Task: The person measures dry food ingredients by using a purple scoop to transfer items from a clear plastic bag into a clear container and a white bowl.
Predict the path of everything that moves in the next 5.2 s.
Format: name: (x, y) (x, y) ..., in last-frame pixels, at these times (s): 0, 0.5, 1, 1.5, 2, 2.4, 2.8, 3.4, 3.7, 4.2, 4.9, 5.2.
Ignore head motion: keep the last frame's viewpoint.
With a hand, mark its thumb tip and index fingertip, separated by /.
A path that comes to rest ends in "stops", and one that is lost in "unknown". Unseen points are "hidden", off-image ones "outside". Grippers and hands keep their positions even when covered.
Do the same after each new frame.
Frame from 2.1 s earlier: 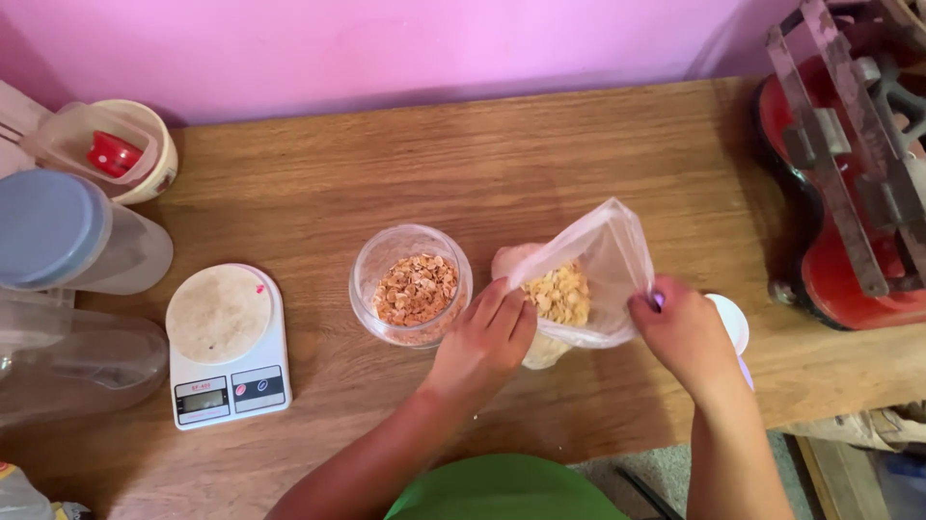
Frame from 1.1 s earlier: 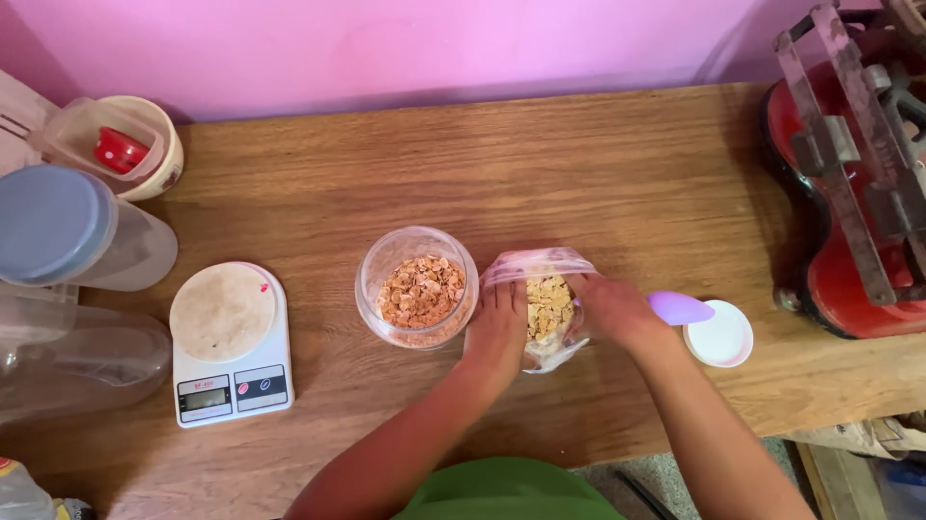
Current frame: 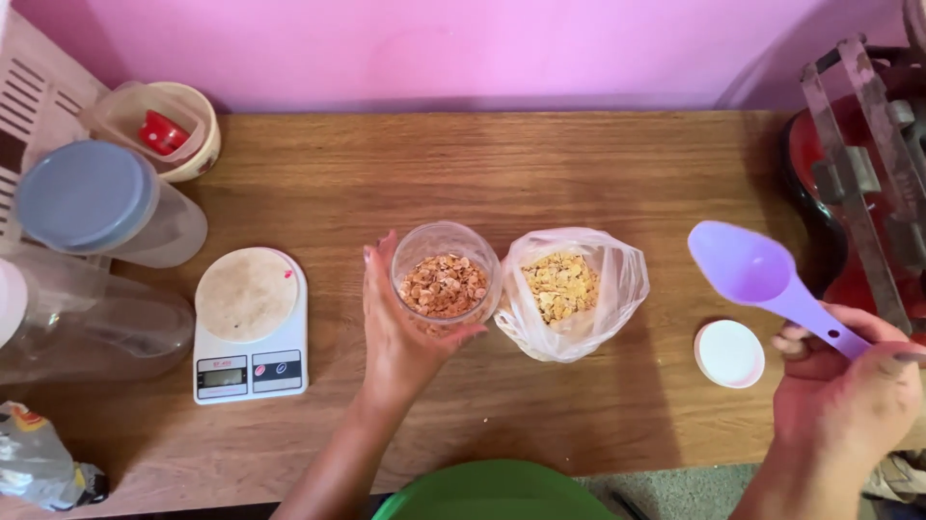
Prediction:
clear jar of cereal flakes: (444, 280) (466, 304) (479, 316) (481, 315) (470, 313) (471, 322) (463, 310) stops
purple plastic scoop: (767, 283) (574, 373) (522, 324) (516, 374) (532, 354) (564, 345) (647, 296) (652, 302) (647, 302) (636, 301) (629, 296) (627, 286)
left hand: (488, 326)/(368, 252) (520, 376)/(456, 320) (539, 424)/(535, 393) (548, 415)/(535, 396) (535, 399)/(473, 356) (517, 373)/(424, 314) (493, 356)/(394, 296) (492, 357)/(402, 288) (493, 355)/(406, 285) (489, 356)/(410, 286) (486, 358)/(405, 283) (484, 360)/(401, 290)
right hand: (910, 354)/(833, 315) (626, 424)/(614, 418) (539, 386)/(537, 383) (552, 395)/(542, 399) (582, 368)/(564, 356) (626, 358)/(618, 349) (707, 330)/(697, 320) (700, 333)/(702, 329) (696, 331)/(694, 325) (678, 333)/(672, 324) (655, 336)/(653, 322) (658, 335)/(652, 325)

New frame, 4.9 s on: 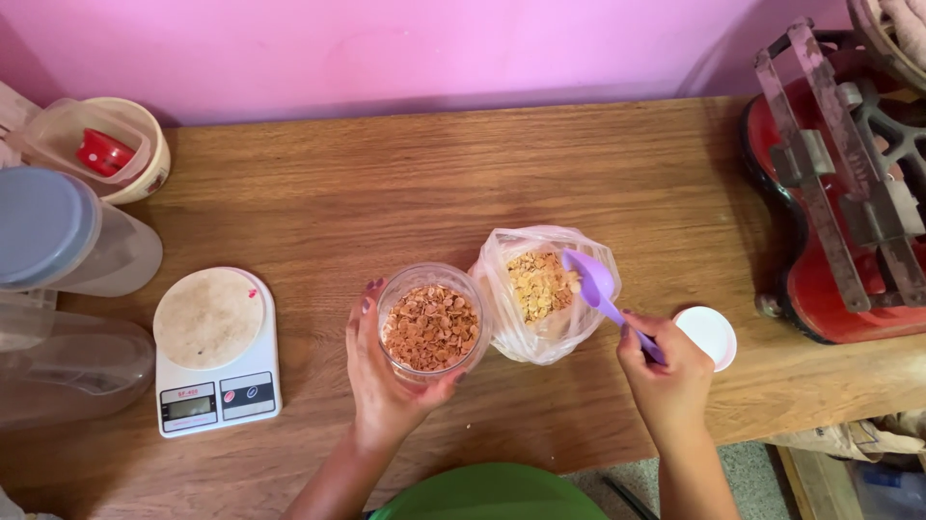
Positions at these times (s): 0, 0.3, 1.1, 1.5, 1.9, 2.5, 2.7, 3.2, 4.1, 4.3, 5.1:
clear jar of cereal flakes: (431, 322) (430, 322) (451, 340) (453, 338) (451, 338) (443, 334) (438, 335) (425, 332) stops
purple plastic scoop: (600, 293) (597, 285) (458, 333) (467, 354) (477, 382) (535, 365) (560, 360) (650, 286) (597, 287) (592, 285) (599, 328)
left hand: (460, 370)/(369, 302) (459, 372)/(366, 307) (507, 438)/(501, 422) (510, 439)/(511, 424) (506, 433)/(502, 418) (515, 425)/(436, 379) (483, 414)/(410, 337) (446, 385)/(332, 317) (446, 387)/(341, 314) stops
right hand: (629, 332)/(626, 318) (631, 332)/(624, 323) (502, 407)/(489, 393) (509, 414)/(493, 388) (515, 420)/(489, 410) (602, 376)/(578, 363) (629, 377)/(606, 358) (704, 329)/(686, 312) (620, 339)/(621, 325) (618, 343)/(621, 328) (687, 342)/(661, 337)

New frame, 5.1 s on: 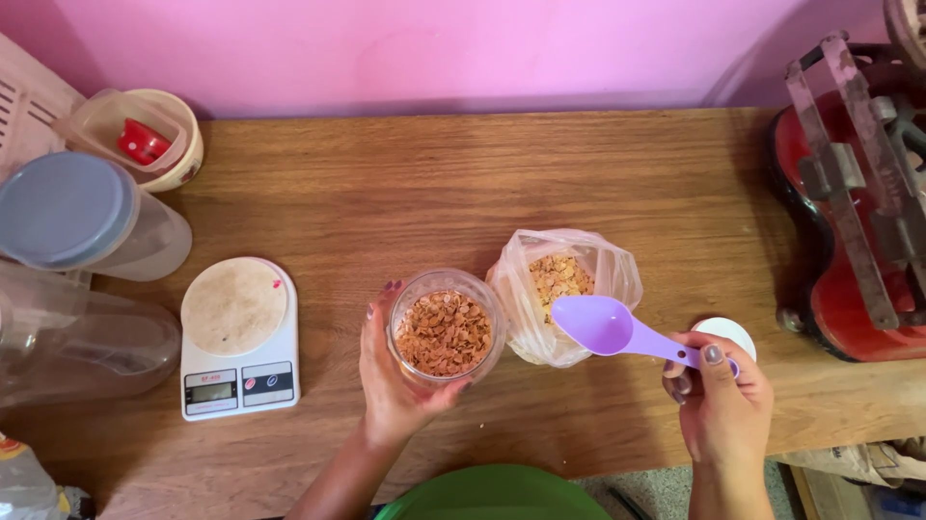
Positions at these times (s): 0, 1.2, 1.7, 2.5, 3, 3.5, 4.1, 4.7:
clear jar of cereal flakes: (444, 326) (441, 322) (441, 322) (441, 322) (448, 324) (455, 331) (472, 335) (461, 331)
purple plastic scoop: (619, 331) (658, 321) (655, 315) (660, 313) (606, 336) (487, 343) (505, 374) (544, 374)
right hand: (709, 347)/(682, 342) (758, 339)/(728, 342) (756, 334)/(723, 335) (752, 337)/(730, 336) (688, 380)/(684, 362) (530, 396)/(514, 380) (546, 416)/(530, 408) (612, 381)/(590, 367)

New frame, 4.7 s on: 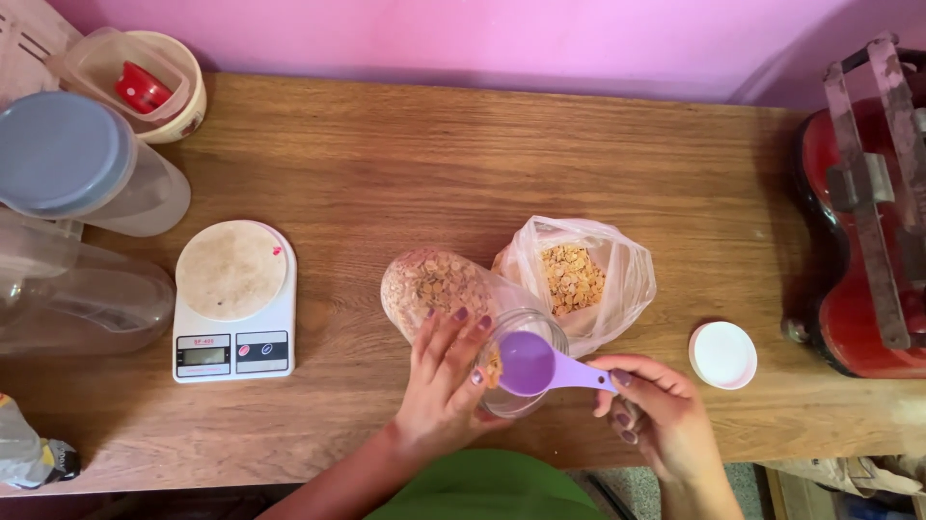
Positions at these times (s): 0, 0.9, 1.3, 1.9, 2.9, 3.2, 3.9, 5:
clear jar of cereal flakes: (463, 316) (455, 319) (469, 324) (469, 325) (475, 335) (467, 319) (468, 316) (460, 278)
purple plastic scoop: (544, 367) (643, 293) (639, 291) (632, 292) (611, 379) (498, 325) (482, 315) (480, 261)
left hand: (532, 420)/(485, 366) (484, 386)/(406, 313) (489, 384)/(408, 292) (487, 386)/(411, 294) (506, 419)/(449, 347) (523, 422)/(501, 377) (518, 427)/(533, 427) (488, 378)/(509, 368)
right hand: (614, 380)/(592, 363) (705, 339)/(692, 321) (695, 336)/(683, 315) (687, 337)/(675, 318) (699, 424)/(697, 406) (548, 403)/(536, 384) (513, 439)/(512, 427) (487, 334)/(487, 319)

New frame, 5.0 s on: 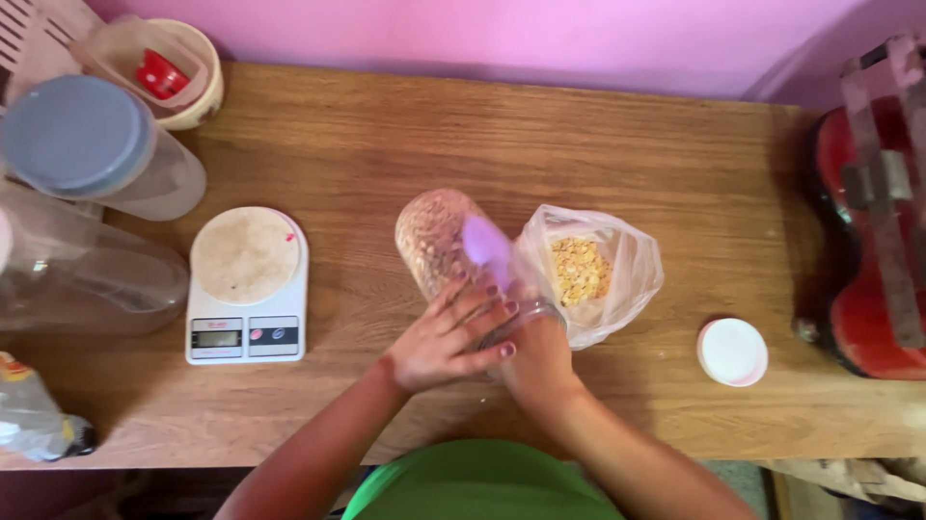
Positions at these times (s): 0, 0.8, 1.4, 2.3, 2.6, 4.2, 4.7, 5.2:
clear jar of cereal flakes: (472, 266) (453, 247) (455, 251) (450, 276) (454, 277) (465, 285) stops
purple plastic scoop: (492, 251) (464, 309) (487, 303) (733, 304) (697, 295) (661, 278) (645, 285) (629, 292)
left hand: (497, 365)/(519, 355) (450, 351)/(438, 280) (459, 329)/(408, 255) (467, 325)/(381, 254) (463, 310)/(391, 235) unknown
right hand: (496, 324)/(497, 308) (489, 338)/(474, 319) (546, 320)/(533, 309) (803, 340)/(789, 341) (764, 327)/(751, 324) (731, 297)/(716, 300) (694, 310)/(681, 305) (649, 336)/(648, 324)

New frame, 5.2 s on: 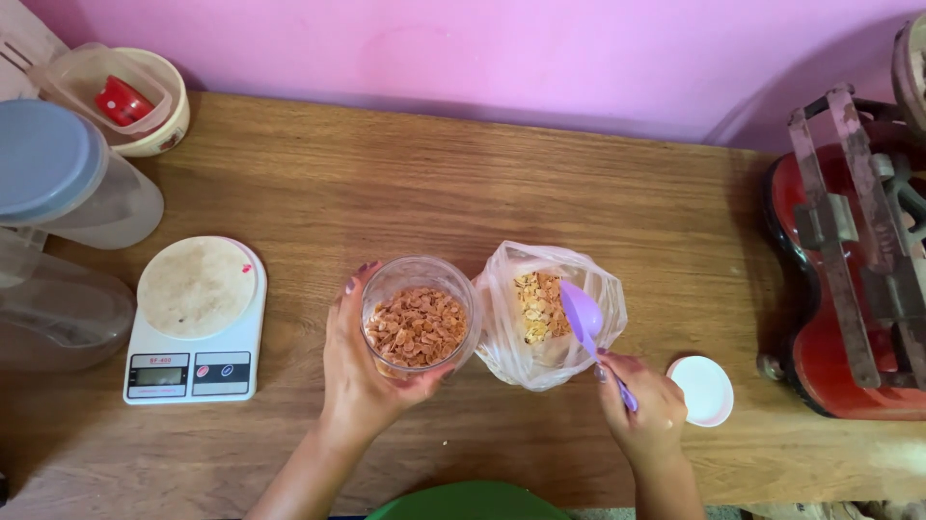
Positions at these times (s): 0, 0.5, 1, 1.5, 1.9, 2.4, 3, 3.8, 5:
clear plastic bag of cereal flakes: (547, 312) (547, 312) (547, 312) (549, 313) (583, 290) (595, 289) stops
clear jar of cereal flakes: (418, 318) (424, 325) (419, 320) (416, 316) (416, 316) (416, 316) (401, 351) (386, 391) (395, 363)
purple plastic scoop: (587, 324) (677, 349) (766, 494) (746, 495) (707, 482) (558, 399) (486, 450) (567, 495) (574, 505)
white round jar lid: (702, 390) (702, 390) (699, 381) (697, 373) (633, 391) (494, 353) (501, 347) stops
left hand: (452, 360)/(353, 285) (454, 379)/(370, 303) (448, 376)/(364, 307) (500, 415)/(482, 361) (527, 374)/(510, 325) (399, 414)/(354, 372) (405, 419)/(381, 287) (431, 422)/(412, 324) (451, 413)/(450, 313)
right hand: (608, 369)/(606, 357) (764, 367)/(743, 374) (674, 397)/(698, 386) (677, 408)/(682, 405) (632, 450)/(625, 438) (486, 395)/(485, 394) (417, 416)/(443, 340) (483, 459)/(480, 425) (496, 474)/(484, 446)

